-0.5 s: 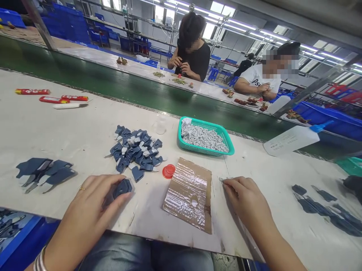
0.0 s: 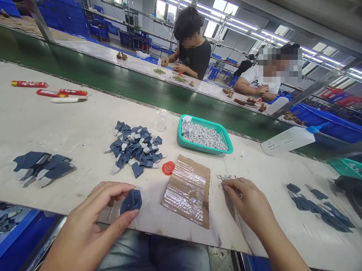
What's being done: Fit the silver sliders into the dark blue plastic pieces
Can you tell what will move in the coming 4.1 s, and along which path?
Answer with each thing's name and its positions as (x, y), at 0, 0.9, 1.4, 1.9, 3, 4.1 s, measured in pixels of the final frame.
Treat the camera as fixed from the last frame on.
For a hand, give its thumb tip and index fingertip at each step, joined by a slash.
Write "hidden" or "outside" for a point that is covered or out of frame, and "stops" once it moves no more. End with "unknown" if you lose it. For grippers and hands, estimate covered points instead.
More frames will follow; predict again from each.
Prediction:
dark blue plastic piece: (131, 202) (138, 213) (142, 221) (152, 231) (178, 238) (183, 224)
small silver slider: hidden hidden hidden (217, 206) (243, 216) (201, 239)
left hand: (133, 209)/(130, 190) (145, 218)/(140, 200) (146, 226)/(144, 206) (154, 237)/(156, 216) (183, 242)/(190, 235) (190, 240)/(203, 235)
right hand: (227, 185)/(224, 187) (222, 186)/(218, 187) (220, 185)/(218, 189) (223, 209)/(218, 208) (237, 211)/(239, 224) (199, 243)/(191, 238)

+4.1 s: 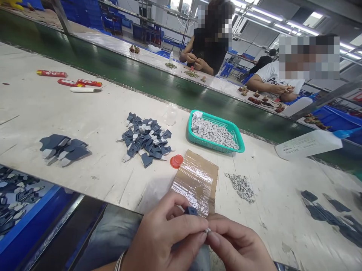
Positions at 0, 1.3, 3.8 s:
dark blue plastic piece: (191, 214) (175, 217) (168, 227)
small silver slider: (208, 230) (204, 193) (168, 224)
left hand: (198, 229)/(211, 226) (176, 228)/(179, 206) (180, 236)/(178, 211)
right hand: (206, 233)/(198, 228) (208, 197)/(205, 197) (233, 219)/(229, 205)

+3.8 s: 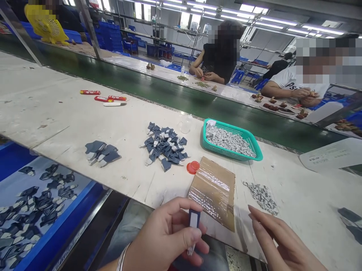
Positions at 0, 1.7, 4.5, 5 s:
left hand: (207, 229)/(200, 210) (157, 157)/(158, 150) unknown

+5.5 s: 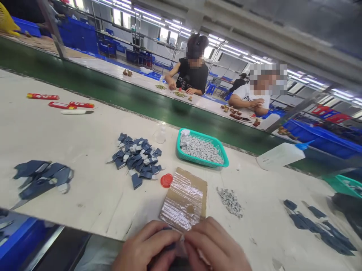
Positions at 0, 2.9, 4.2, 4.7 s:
dark blue plastic piece: (171, 242) (86, 184) stops
dark blue plastic piece: (136, 181) (136, 181) (137, 179) (148, 214)
small silver slider: (182, 238) (95, 181) hidden hidden
left hand: (167, 253)/(183, 240) (95, 185)/(96, 176) (134, 184)/(139, 173) (150, 222)/(155, 207)
right hand: (194, 237)/(184, 234) (217, 225)/(212, 209) (212, 205)/(212, 204) (213, 207)/(213, 211)

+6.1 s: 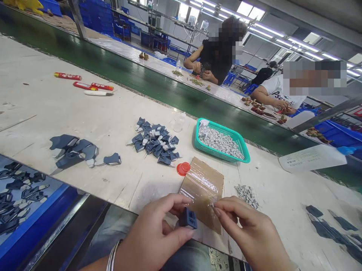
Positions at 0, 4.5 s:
left hand: (189, 231)/(191, 203) (114, 152)/(112, 139)
right hand: (218, 208)/(215, 211) (254, 234)/(251, 222)

